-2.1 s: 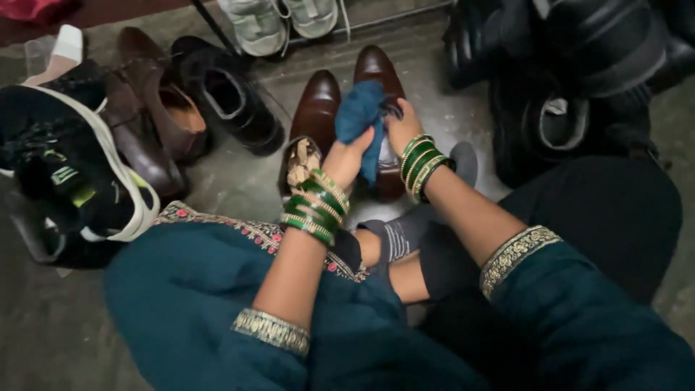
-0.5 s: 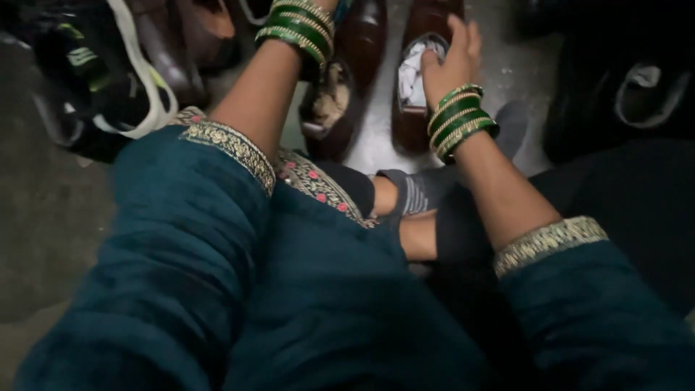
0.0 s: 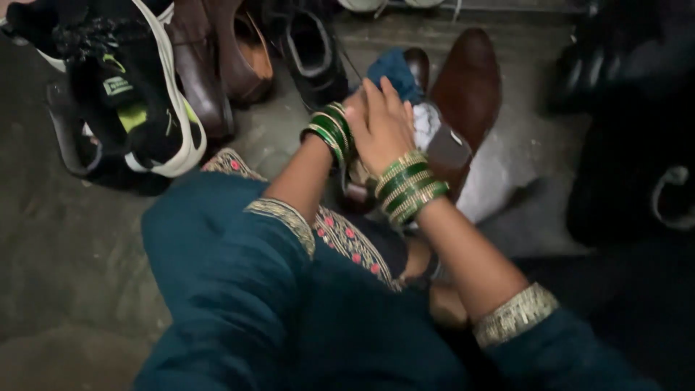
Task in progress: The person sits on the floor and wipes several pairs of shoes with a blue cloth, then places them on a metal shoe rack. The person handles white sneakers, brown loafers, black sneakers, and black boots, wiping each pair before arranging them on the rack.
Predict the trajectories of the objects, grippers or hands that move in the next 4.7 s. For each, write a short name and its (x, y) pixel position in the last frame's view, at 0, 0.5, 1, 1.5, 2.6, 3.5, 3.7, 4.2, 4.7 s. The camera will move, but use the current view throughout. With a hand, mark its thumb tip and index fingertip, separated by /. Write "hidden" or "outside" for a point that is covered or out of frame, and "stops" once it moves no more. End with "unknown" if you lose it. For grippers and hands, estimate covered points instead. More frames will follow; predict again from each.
blue cloth: (393, 74) (406, 64) (392, 74) (418, 87) (423, 123) outside outside (394, 118) (390, 97)
brown boot with tan paper stuffing: (375, 152) (373, 160) (366, 160) (373, 163) (387, 135) (398, 29) outside (336, 36) (324, 32)
left hand: (386, 117)/(395, 105) (407, 86)/(405, 60) (376, 52)/(387, 68) (393, 99)/(382, 110) (399, 96)/(392, 100) outside/(387, 2) outside/(343, 2) (271, 49)/(283, 43) (267, 50)/(281, 47)
right hand: (351, 112)/(369, 80) (363, 114)/(372, 85) (404, 111)/(430, 73) (407, 102)/(428, 73) (418, 146)/(423, 142) (430, 32)/outside (403, 92)/(386, 38) (418, 124)/(403, 105) (397, 128)/(399, 67)

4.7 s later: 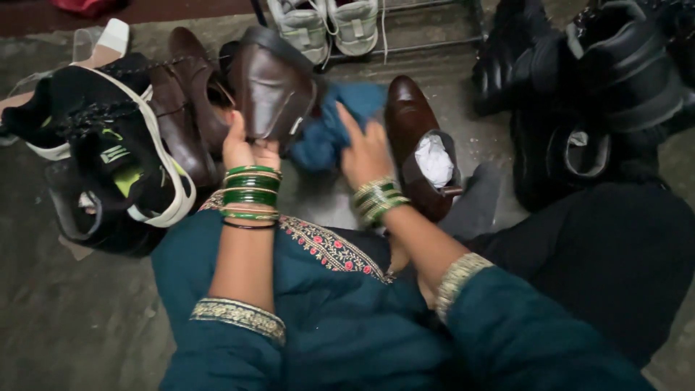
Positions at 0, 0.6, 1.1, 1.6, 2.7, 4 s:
blue cloth: (335, 125) (453, 65) (446, 128) (434, 140) (431, 121) (482, 126)
brown boot with tan paper stuffing: (276, 87) (392, 124) (371, 161) (355, 96) (355, 96) (335, 121)
brown boot with white paper stuffing: (421, 147) (421, 147) (421, 147) (408, 151) (390, 54) (396, 138)
left hand: (231, 109)/(243, 105) (378, 100)/(359, 108) (378, 186)/(384, 179) (387, 146)/(387, 126) (340, 54)/(340, 44) (382, 151)/(365, 129)
right hand: (351, 150)/(340, 102) (468, 71)/(469, 50) (463, 136)/(455, 123) (435, 144)/(433, 141) (435, 152)/(417, 136) (394, 158)/(413, 122)

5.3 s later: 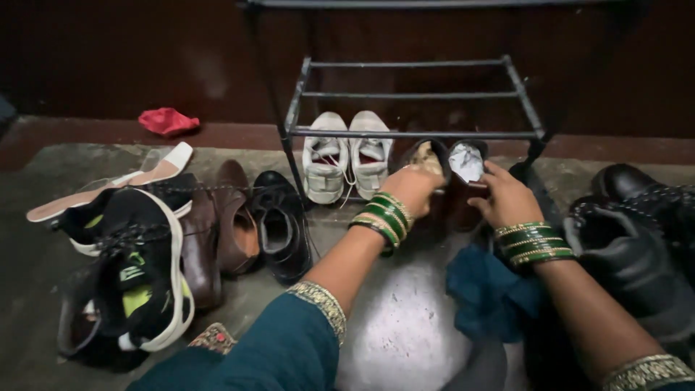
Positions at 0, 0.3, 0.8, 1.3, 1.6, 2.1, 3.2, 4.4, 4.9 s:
blue cloth: (494, 293) (494, 293) (494, 293) (494, 293) (494, 293) (461, 279) (297, 239) (375, 280) (301, 268)
brown boot with tan paper stuffing: (426, 174) (413, 155) (419, 166) (417, 153) (420, 177) stops
brown boot with white paper stuffing: (467, 179) (459, 153) (468, 163) (463, 158) (461, 174) stops
black lace-up shoe: (280, 226) (280, 226) (280, 226) (280, 226) (280, 226) (280, 226) (340, 293) (332, 291) (364, 295)
left hand: (425, 200)/(443, 186) (471, 201)/(471, 202) (415, 193)/(426, 184) (426, 177)/(427, 147) (415, 197)/(425, 166) (347, 276)/(348, 254) (340, 258)/(320, 237) (326, 253)/(308, 247) (350, 276)/(348, 270)
right hand: (476, 203)/(483, 180) (475, 189)/(481, 171) (459, 203)/(476, 179) (451, 201)/(486, 154) (451, 237)/(463, 203) (457, 310)/(465, 279) (329, 254)/(333, 233) (381, 295)/(391, 288) (331, 276)/(332, 250)

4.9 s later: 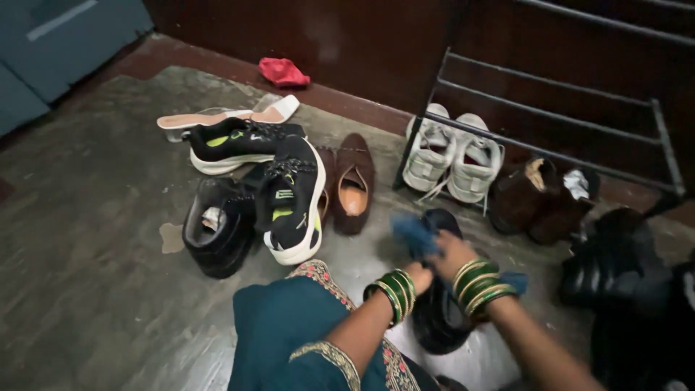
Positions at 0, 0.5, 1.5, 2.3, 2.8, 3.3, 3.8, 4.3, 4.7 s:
blue cloth: (418, 237) (404, 240) (269, 217) (337, 211) (416, 227) (472, 238) (511, 246) (427, 212) (440, 206)
black lace-up shoe: (441, 285) (443, 271) (508, 271) stops
black lace-up shoe with paper stuffing: (217, 230) (217, 230) (228, 232) (212, 150) (388, 238) (441, 245) (452, 259) (424, 266) (420, 263)
left hand: (432, 263)/(424, 259) (428, 266)/(427, 254) (252, 235)/(226, 215) (243, 137)/(224, 134) (437, 250)/(429, 244) (463, 271)/(458, 264) (467, 292)/(466, 270) (431, 239)/(422, 223) (422, 233)/(422, 222)
right hand: (426, 256)/(430, 233) (425, 249)/(420, 236) (309, 242)/(290, 214) (352, 210)/(343, 191) (414, 240)/(416, 233) (456, 252)/(458, 253) (521, 225)/(521, 214) (433, 235)/(438, 219) (448, 216)/(459, 203)

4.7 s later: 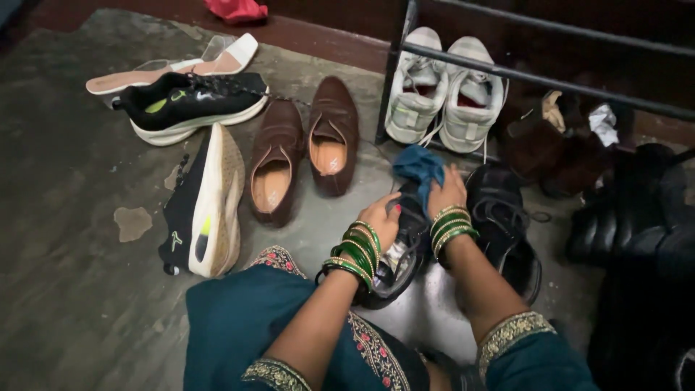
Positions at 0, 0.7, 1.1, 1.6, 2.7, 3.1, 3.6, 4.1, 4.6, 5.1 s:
blue cloth: (420, 171) (450, 237) (321, 194) (382, 200) (332, 231) stops
black lace-up shoe with paper stuffing: (395, 244) (399, 262) (396, 254) (400, 245) (412, 246) (417, 246) (403, 245) (410, 243) (410, 252) (403, 261)
left hand: (397, 209)/(397, 195) (397, 196)/(395, 184) (290, 154)/(272, 146) (376, 201)/(377, 208) (413, 234)/(412, 213) (426, 248)/(411, 207) (386, 201)/(391, 197) (426, 255)/(405, 246) (425, 230)/(417, 234) (406, 200)/(414, 202)
right hand: (434, 179)/(446, 162) (446, 217)/(457, 208) (422, 188)/(421, 174) (427, 222)/(432, 205) (421, 254)/(430, 214) (451, 232)/(451, 209) (433, 235)/(432, 213) (433, 228)/(443, 219) (458, 209)/(457, 208) (457, 206)/(456, 192)

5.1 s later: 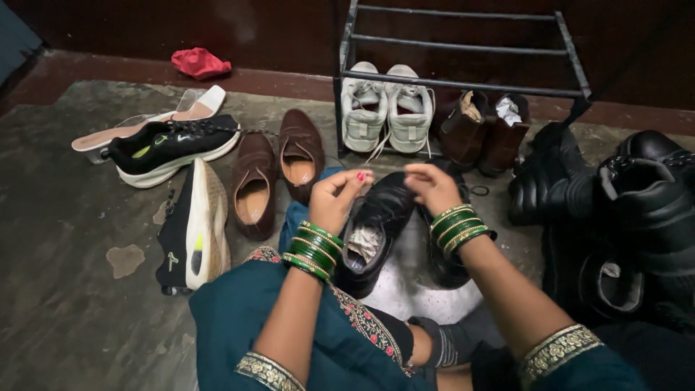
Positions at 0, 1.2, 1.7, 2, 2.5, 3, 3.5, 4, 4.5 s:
left hand: (362, 177)/(369, 178) (386, 220)/(376, 198) (364, 213)/(368, 200) (357, 208)/(359, 194) (353, 202)/(352, 191) (353, 203)/(355, 189) (355, 201)/(354, 189) (359, 208)/(362, 193) (363, 208)/(364, 192)
right hand: (408, 182)/(407, 172) (404, 203)/(405, 206) (419, 189)/(415, 188) (423, 190)/(421, 183) (400, 216)/(401, 204) (395, 213)/(397, 201) (407, 185)/(404, 191) (418, 172)/(410, 182) (411, 185)/(411, 188)

